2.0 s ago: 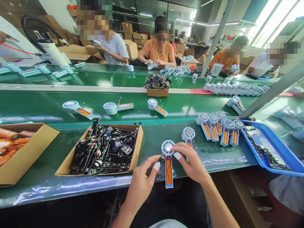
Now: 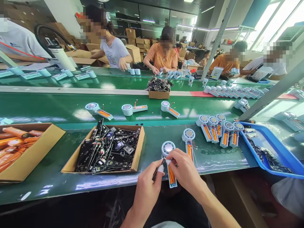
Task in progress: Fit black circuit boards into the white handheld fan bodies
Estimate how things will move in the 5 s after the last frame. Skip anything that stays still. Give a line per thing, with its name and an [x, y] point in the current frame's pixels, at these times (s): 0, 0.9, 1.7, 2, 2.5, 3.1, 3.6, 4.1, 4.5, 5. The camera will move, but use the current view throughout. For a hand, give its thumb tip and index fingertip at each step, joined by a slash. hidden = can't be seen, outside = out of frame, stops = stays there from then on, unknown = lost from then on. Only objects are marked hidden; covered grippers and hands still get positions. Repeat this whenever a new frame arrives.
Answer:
white handheld fan body: [170, 160] [169, 160] [169, 159] [166, 159] [163, 152] [164, 154] [170, 155] [172, 160] [175, 158] [171, 156]
black circuit board: [158, 170] [156, 170] [172, 182] [170, 190] [178, 165] [173, 173] [188, 171] [178, 184] [184, 181] [175, 173]
left hand: [160, 169]/[165, 162] [161, 166]/[167, 162] [170, 162]/[169, 159] [171, 160]/[172, 156] [166, 160]/[163, 150] [165, 165]/[166, 153] [170, 165]/[169, 154] [167, 164]/[172, 162] [176, 170]/[175, 158] [167, 163]/[170, 159]
right hand: [172, 161]/[166, 163] [169, 161]/[164, 159] [174, 162]/[176, 161] [173, 169]/[176, 164] [177, 163]/[178, 153] [173, 171]/[175, 180] [182, 164]/[181, 165] [168, 181]/[174, 194] [179, 167]/[179, 187] [172, 177]/[171, 169]

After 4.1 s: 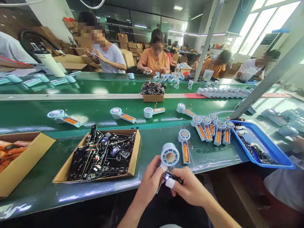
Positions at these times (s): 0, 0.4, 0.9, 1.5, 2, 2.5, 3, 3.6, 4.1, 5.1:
white handheld fan body: [168, 160] [171, 157] [166, 155] [165, 155] [169, 156] [158, 150] [168, 140] [167, 136] stops
black circuit board: [173, 179] [177, 178] [172, 172] [171, 168] [174, 167] [160, 160] [168, 147] [158, 143] stops
white handheld fan body: [184, 144] [184, 144] [184, 144] [184, 144] [184, 144] [184, 144] [185, 141] [186, 152] [184, 154] [178, 164]
black circuit board: hidden hidden hidden hidden hidden hidden hidden [107, 134] [170, 158] [164, 168]
left hand: [164, 164]/[169, 162] [172, 169]/[171, 158] [164, 163]/[167, 160] [161, 156]/[165, 154] [162, 158]/[166, 154] [159, 155]/[162, 150] [124, 150]/[131, 143] [111, 135]/[110, 129] [174, 159]/[172, 154] [171, 167]/[172, 168]
right hand: [165, 181]/[172, 193] [175, 166]/[177, 185] [170, 176]/[168, 169] [174, 176]/[172, 161] [177, 175]/[178, 160] [168, 173]/[161, 153] [174, 154]/[174, 141] [200, 156]/[195, 151] [194, 159]/[188, 156] [181, 169]/[170, 166]

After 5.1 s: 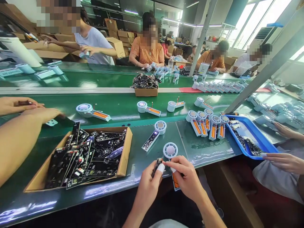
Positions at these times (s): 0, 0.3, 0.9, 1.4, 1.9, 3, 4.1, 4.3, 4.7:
black circuit board: [157, 167] [160, 165] [159, 168] [166, 165] [164, 167] [162, 166] [160, 170] [160, 169] [162, 167]
left hand: [165, 165]/[166, 166] [169, 163]/[168, 170] [162, 166]/[166, 169] [161, 171]/[167, 172] [160, 169]/[166, 175] [158, 173]/[167, 171] [162, 169]/[164, 162] [162, 171]/[166, 165] [159, 172]/[168, 164]
right hand: [175, 167]/[163, 165] [175, 166]/[169, 157] [175, 164]/[168, 166] [175, 165]/[172, 173] [173, 163]/[165, 165] [175, 161]/[167, 160] [174, 163]/[167, 164] stops

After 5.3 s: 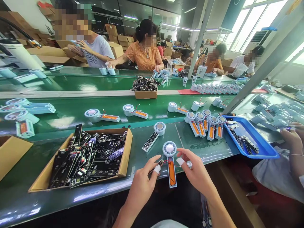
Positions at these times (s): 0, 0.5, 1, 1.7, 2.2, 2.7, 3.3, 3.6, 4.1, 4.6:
white handheld fan body: [171, 161] [171, 162] [170, 163] [170, 162] [170, 162] [169, 162] [170, 163] [168, 161] [163, 158] [167, 156]
black circuit board: [156, 168] [160, 169] [158, 166] [162, 166] [161, 166] [159, 168] [183, 179] [186, 174] [183, 164] [170, 182]
left hand: [158, 167]/[163, 157] [152, 177]/[170, 165] [157, 167]/[164, 157] [160, 172]/[166, 164] [158, 170]/[164, 162] [160, 167]/[169, 162] [175, 168]/[172, 162] [173, 162]/[172, 155] [166, 158]/[163, 153] [168, 159]/[165, 156]
right hand: [178, 162]/[173, 154] [175, 157]/[173, 153] [169, 162]/[165, 160] [171, 163]/[166, 165] [171, 162]/[166, 164] [167, 161]/[162, 162] [173, 164]/[173, 169] [179, 167]/[178, 162] [178, 165]/[176, 156] [167, 190]/[173, 192]

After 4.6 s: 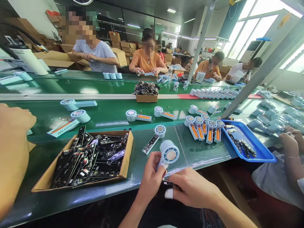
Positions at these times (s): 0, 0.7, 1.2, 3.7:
white handheld fan body: [167, 159] [171, 161] [169, 159] [198, 93]
black circuit board: [170, 184] [177, 174] [176, 175] [200, 97]
white handheld fan body: [137, 116] [137, 116] [137, 116] [160, 114]
left hand: [168, 161]/[165, 158] [174, 167]/[171, 159] [169, 161]/[166, 157] [154, 155]/[158, 151]
right hand: [166, 191]/[173, 194] [176, 167]/[176, 185] [174, 179]/[173, 167] [164, 117]/[165, 114]

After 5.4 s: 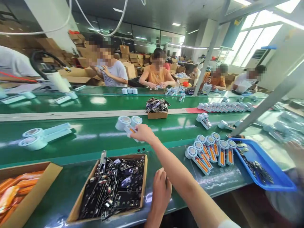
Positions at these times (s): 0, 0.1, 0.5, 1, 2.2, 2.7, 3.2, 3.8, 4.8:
white handheld fan body: [125, 126] [141, 131] [177, 168] [176, 169] [175, 175] [174, 175] [174, 175] [174, 175] [173, 178]
white handheld fan body: [137, 125] [152, 130] [187, 164] [186, 167] [185, 164] stops
black circuit board: hidden hidden hidden hidden [163, 180] [163, 183] [162, 188] stops
right hand: [131, 136]/[136, 137] [144, 143]/[150, 144] [179, 179]/[182, 166] [181, 188]/[183, 173] [177, 181]/[170, 178] [175, 182]/[168, 181] [173, 181]/[168, 184] [172, 182]/[171, 188] [176, 182]/[171, 180]

